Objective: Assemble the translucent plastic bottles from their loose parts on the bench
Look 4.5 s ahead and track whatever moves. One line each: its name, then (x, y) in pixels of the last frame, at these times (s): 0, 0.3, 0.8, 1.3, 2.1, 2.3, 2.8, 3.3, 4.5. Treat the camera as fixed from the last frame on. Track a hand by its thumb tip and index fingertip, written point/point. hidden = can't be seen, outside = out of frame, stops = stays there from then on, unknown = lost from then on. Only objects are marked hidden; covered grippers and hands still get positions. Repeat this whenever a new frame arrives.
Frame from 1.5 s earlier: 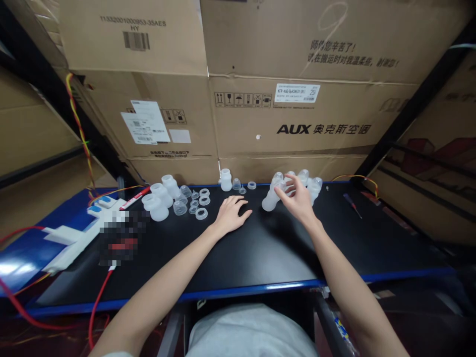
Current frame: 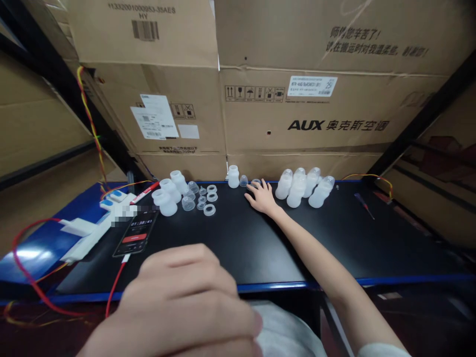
clear silicone nipple: hidden hidden (242, 208) (250, 196) (250, 209) (251, 209) (252, 209) (250, 204) (251, 201)
translucent screw ring: (256, 181) (257, 182) (251, 188) (244, 197) (251, 211) (251, 211) (252, 210) (250, 206) (255, 205)
left hand: (244, 334)/(263, 350) (252, 201)/(246, 208) (243, 212)/(246, 202) (245, 199)/(244, 196) (253, 216)/(255, 205) (254, 218)/(254, 205) (256, 218)/(255, 203) (253, 210)/(246, 203) (227, 188)/(227, 188)
right hand: (247, 195)/(247, 185) (248, 193)/(248, 189) (242, 204)/(241, 207) (252, 192)/(250, 188) (248, 210)/(248, 205) (247, 211)/(247, 205) (248, 211)/(247, 204) (250, 204)/(246, 198) (252, 211)/(252, 203)

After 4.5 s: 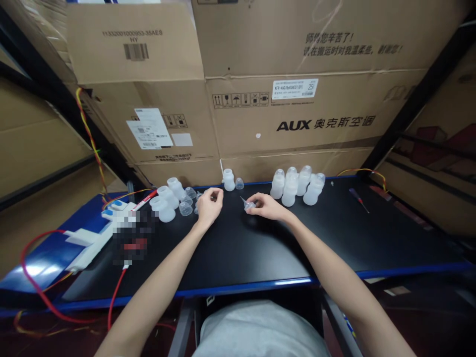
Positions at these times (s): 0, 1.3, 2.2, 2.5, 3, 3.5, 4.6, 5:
translucent bottle body: (228, 180) (231, 213) (241, 209) (242, 205) (238, 213) (243, 209) (223, 194) (231, 198)
clear dome cap: (239, 183) (239, 183) (239, 183) (239, 183) (239, 183) (239, 183) (252, 186) (248, 189)
clear silicone nipple: (245, 202) (253, 198) hidden hidden (254, 204) hidden (238, 182) (246, 190)
translucent screw ring: (249, 206) (247, 201) (256, 203) (255, 201) (251, 205) (255, 202) (234, 186) (242, 192)
left hand: (221, 191)/(222, 192) (237, 199)/(246, 213) (249, 215)/(248, 199) (244, 208)/(245, 196) (245, 205)/(249, 207) (252, 214)/(248, 199) (229, 196)/(226, 184) (237, 202)/(235, 189)
right hand: (246, 212)/(247, 204) (252, 205)/(245, 194) (252, 191)/(263, 209) (251, 189)/(257, 209) (249, 195)/(252, 200) (254, 191)/(256, 200) (252, 186)/(258, 177) (247, 194)/(247, 185)

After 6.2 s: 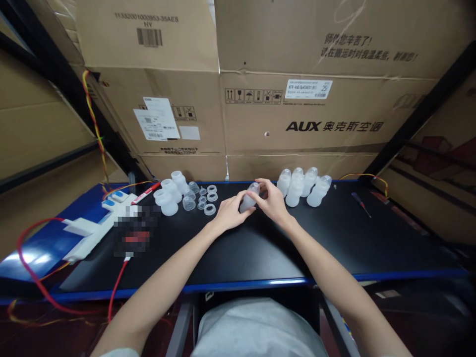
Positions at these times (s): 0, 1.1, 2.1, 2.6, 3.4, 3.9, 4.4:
translucent bottle body: (248, 201) (257, 188) (258, 184) (267, 181) (272, 185) stops
clear dome cap: (254, 188) (259, 174) (259, 174) (269, 172) (276, 172) stops
translucent screw ring: (253, 192) (258, 179) (258, 178) (269, 176) (274, 176) stops
translucent bottle body: (167, 203) (167, 203) (167, 203) (171, 204) (175, 205) (190, 204) (210, 210)
translucent screw ring: (210, 209) (210, 209) (210, 209) (210, 209) hidden hidden (254, 204)
left hand: (253, 209)/(249, 194) (251, 213)/(247, 204) (198, 177)/(199, 180) (181, 175)/(181, 169) (173, 176)/(174, 176) (200, 177)/(202, 178) (224, 188)/(226, 189)
right hand: (249, 192)/(254, 181) (258, 197)/(262, 200) (244, 201)/(230, 202) (257, 197)/(249, 198) (196, 209)/(207, 198) (215, 204)/(219, 202) (255, 205)/(257, 204)

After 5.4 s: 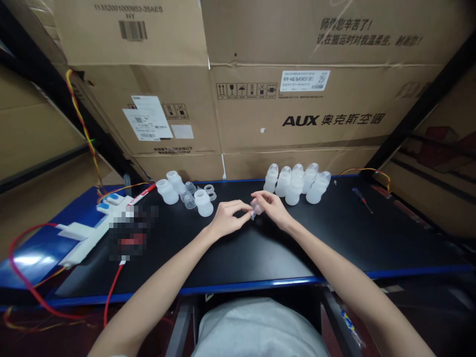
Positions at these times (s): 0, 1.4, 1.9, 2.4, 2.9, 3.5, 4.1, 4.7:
translucent bottle body: (204, 203) (204, 203) (204, 203) (221, 207) (244, 207) (245, 216) stops
translucent screw ring: (257, 205) (248, 209) (246, 208) (255, 197) (257, 200) (258, 207) (255, 202) (256, 213)
clear silicone nipple: (251, 213) (245, 210) (244, 208) (254, 195) (260, 198) (265, 203) (262, 200) hidden
left hand: (251, 211)/(252, 212) (249, 209)/(248, 205) (243, 206)/(244, 200) (231, 191)/(224, 182) (258, 218)/(247, 205) (258, 225)/(250, 221) (252, 220)/(246, 216) (250, 218)/(254, 205)
right hand: (255, 194)/(251, 196) (248, 218)/(249, 193) (245, 218)/(247, 194) (252, 202)/(257, 187) (252, 206)/(253, 194) (258, 215)/(255, 201) (257, 210)/(251, 196) (255, 207)/(267, 218)

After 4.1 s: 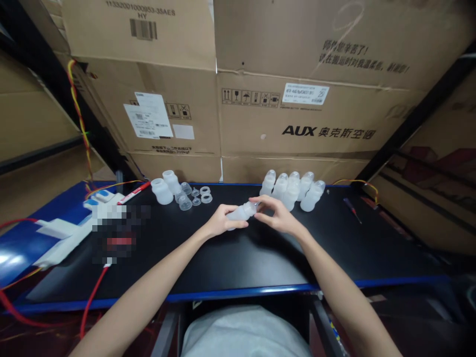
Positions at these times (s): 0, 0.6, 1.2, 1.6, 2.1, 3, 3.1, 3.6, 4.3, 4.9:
translucent bottle body: (239, 214) (239, 217) (248, 206) (251, 213) (255, 203) (251, 207) (251, 208) (251, 208) (246, 208) (251, 207)
translucent screw ring: (251, 207) (251, 218) (260, 198) (253, 203) (248, 194) (235, 203) (234, 204) (233, 205) (231, 203) (236, 205)
clear silicone nipple: (257, 205) hidden hidden hidden (244, 187) (228, 201) (228, 203) hidden hidden hidden
clear dome cap: (184, 203) (184, 203) (183, 204) (181, 204) (174, 210) (219, 201) (223, 205) (226, 205) (225, 203) (230, 206)
left hand: (246, 225)/(240, 220) (244, 223)/(248, 209) (216, 191)/(214, 191) (197, 192)/(180, 198) (180, 208)/(179, 202) (219, 202)/(220, 194) (223, 207)/(225, 198) (228, 205)/(230, 197) (230, 191)/(227, 206) (238, 202)/(227, 212)
right hand: (252, 215)/(247, 201) (250, 212)/(261, 224) (257, 200)/(261, 196) (249, 208)/(252, 200) (248, 213)/(255, 200) (246, 214)/(249, 202) (246, 215)/(248, 202) (246, 215)/(247, 201) (249, 213)/(244, 204) (249, 209)/(246, 200)

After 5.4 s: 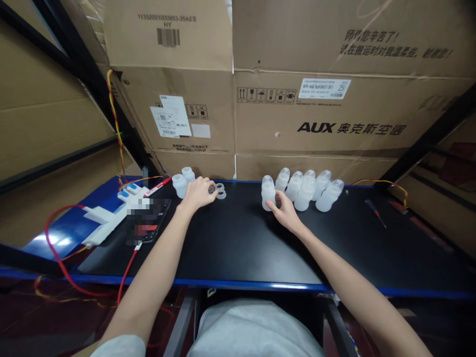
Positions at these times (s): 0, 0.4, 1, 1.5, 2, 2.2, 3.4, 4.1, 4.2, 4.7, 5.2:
translucent bottle body: (268, 198) (270, 197) (279, 195) (284, 194) stops
translucent screw ring: (268, 186) (273, 186) (283, 183) (288, 185) stops
clear dome cap: (268, 180) (274, 181) (284, 178) (288, 180) stops
translucent screw ring: (221, 194) (221, 194) (221, 194) (221, 194) (221, 194) (221, 194) (255, 198) (262, 205) (261, 205) (262, 203) (259, 209)
clear silicone nipple: (212, 197) (212, 197) (212, 197) (211, 196) (253, 214) (259, 213) (265, 206) (265, 208) (264, 207) (260, 205) (260, 210)
left hand: (218, 190)/(215, 189) (210, 194)/(216, 190) (213, 193)/(217, 190) (208, 195)/(212, 188) (253, 210)/(252, 204) (251, 207)/(249, 203) (252, 195)/(258, 197) (264, 214)/(266, 204) (263, 214)/(265, 203) (257, 206)/(261, 202) (255, 208)/(261, 200)
right hand: (266, 201)/(268, 193) (268, 201)/(271, 197) (274, 199)/(283, 209) (280, 204)/(286, 211) (253, 220)/(253, 211) (256, 217)/(256, 214) (263, 204)/(264, 199) (262, 208)/(265, 213) (262, 209)/(268, 214) (257, 205)/(261, 213) (264, 203)/(256, 215)

